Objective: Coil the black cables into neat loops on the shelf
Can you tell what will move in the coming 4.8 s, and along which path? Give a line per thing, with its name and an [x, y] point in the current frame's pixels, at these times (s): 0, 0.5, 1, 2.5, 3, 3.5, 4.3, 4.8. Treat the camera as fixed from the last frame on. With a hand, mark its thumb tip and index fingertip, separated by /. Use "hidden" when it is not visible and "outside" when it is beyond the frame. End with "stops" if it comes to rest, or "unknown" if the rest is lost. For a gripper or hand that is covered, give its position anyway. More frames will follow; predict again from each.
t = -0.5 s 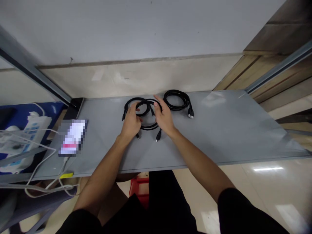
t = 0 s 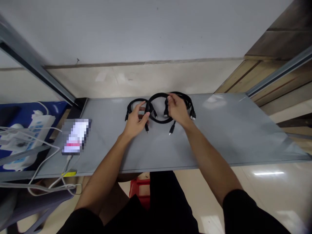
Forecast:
thick black HDMI cable: [160, 109] [179, 100] stops
thin black HDMI cable: [139, 107] [141, 108] [140, 116] [133, 118] [144, 124] [141, 119] [135, 115] [143, 122]
left hand: [149, 113]/[147, 103] [141, 115]/[141, 110] [131, 116]/[129, 110] [136, 102]/[133, 98] [147, 110]/[147, 110] [120, 95]/[122, 94] [108, 93]/[113, 96] [148, 112]/[147, 110]
right hand: [165, 95]/[163, 96] [183, 91]/[181, 93] [179, 88]/[176, 88] [155, 102]/[153, 103] [148, 110]/[144, 111] [154, 106]/[149, 106] [183, 88]/[171, 96] [156, 104]/[162, 103]

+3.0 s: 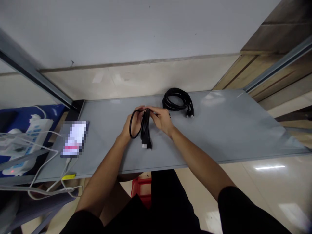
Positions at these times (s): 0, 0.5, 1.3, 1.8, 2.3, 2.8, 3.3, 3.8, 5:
thin black HDMI cable: [142, 124] [139, 120] [133, 116] [141, 123] [141, 123] [136, 124] [145, 109] [139, 113] [141, 118]
left hand: [145, 110]/[144, 110] [116, 96]/[118, 95] [104, 94]/[109, 97] [145, 112]/[144, 110] [145, 115]/[146, 109] [143, 118]/[144, 116] [129, 106]/[131, 105] [131, 111]/[132, 111] [137, 105]/[138, 104]
right hand: [145, 110]/[141, 111] [151, 105]/[147, 106] [179, 87]/[168, 95] [153, 104]/[160, 103] unknown

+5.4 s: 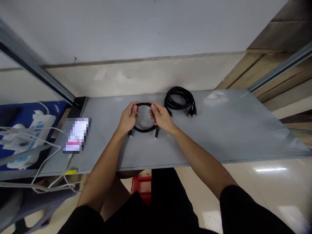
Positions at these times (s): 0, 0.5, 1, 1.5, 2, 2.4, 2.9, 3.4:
thick black HDMI cable: [179, 98] [177, 98] [180, 98] [184, 91] [142, 116] [136, 121] [141, 121] [143, 120]
thin black HDMI cable: [144, 118] [142, 123] [140, 116] [140, 105] stops
left hand: [137, 104]/[141, 104] [134, 114]/[140, 108] [135, 110]/[141, 105] [133, 95]/[138, 92] [144, 107]/[143, 98] [144, 107]/[145, 108] [141, 106]/[141, 105] [142, 107]/[141, 105]
right hand: [149, 103]/[144, 104] [178, 96]/[181, 89] [187, 97]/[191, 86] [195, 87]/[197, 78] [152, 101]/[149, 100] [146, 110]/[145, 107] [151, 106]/[148, 106] [152, 106]/[149, 104]

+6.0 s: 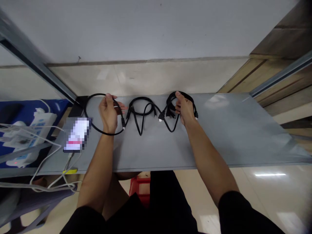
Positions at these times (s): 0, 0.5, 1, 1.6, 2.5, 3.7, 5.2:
thick black HDMI cable: [139, 118] [140, 120] [138, 122] [137, 125] [144, 117] [147, 113] [149, 120]
left hand: [106, 89]/[116, 98] [135, 99]/[138, 105] [146, 120]/[147, 107] [148, 119]/[147, 108] [135, 110]/[135, 108] [141, 105]/[139, 103] [139, 105]/[143, 105]
right hand: [174, 90]/[181, 102] [161, 98]/[170, 110] [156, 101]/[161, 105] [141, 121]/[146, 121] [165, 105]/[168, 113] [159, 100]/[160, 104] [155, 100]/[159, 111]

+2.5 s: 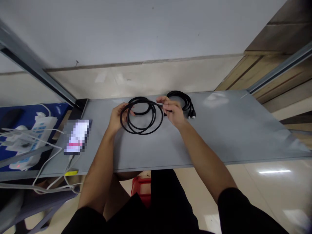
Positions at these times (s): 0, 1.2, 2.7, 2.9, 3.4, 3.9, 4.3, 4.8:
thick black HDMI cable: [142, 117] [144, 114] [147, 120] [150, 109] [147, 116] [141, 113] [143, 116] [146, 112]
left hand: [132, 111]/[133, 109] [138, 106]/[137, 103] [136, 106]/[140, 106] [134, 98]/[139, 111] [139, 102]/[136, 114] [129, 101]/[127, 111] [133, 100]/[137, 108] [135, 102]/[140, 98]
right hand: [162, 105]/[165, 112] [156, 100]/[157, 104] [151, 100]/[156, 111] [162, 89]/[155, 104] [157, 96]/[161, 112] [153, 96]/[150, 107] [155, 96]/[157, 114] [163, 96]/[156, 107]

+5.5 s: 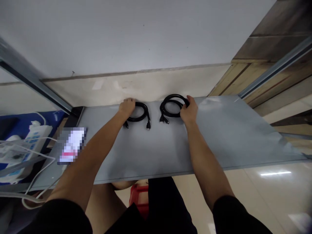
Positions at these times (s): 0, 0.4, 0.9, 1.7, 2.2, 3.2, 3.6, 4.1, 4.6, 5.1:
black HDMI cable: [175, 105] [177, 100] [137, 129] [137, 132] [139, 133] [136, 129] [133, 124] [132, 125] [130, 131] [143, 116]
left hand: [131, 105]/[134, 103] [132, 105]/[132, 105] [138, 114]/[138, 110] [140, 118]/[135, 117] [142, 118]/[144, 119] [114, 107]/[120, 107] [102, 104]/[106, 104] [117, 105]/[120, 109] [138, 124]/[139, 118] [124, 115]/[127, 109]
right hand: [183, 104]/[185, 95] [189, 92]/[188, 91] [142, 114]/[143, 113] [146, 116]/[145, 115] [145, 118]/[141, 115] [150, 115]/[148, 113] [174, 99]/[168, 101] [166, 100]/[172, 109] [139, 127]/[145, 127] [163, 111]/[167, 121]

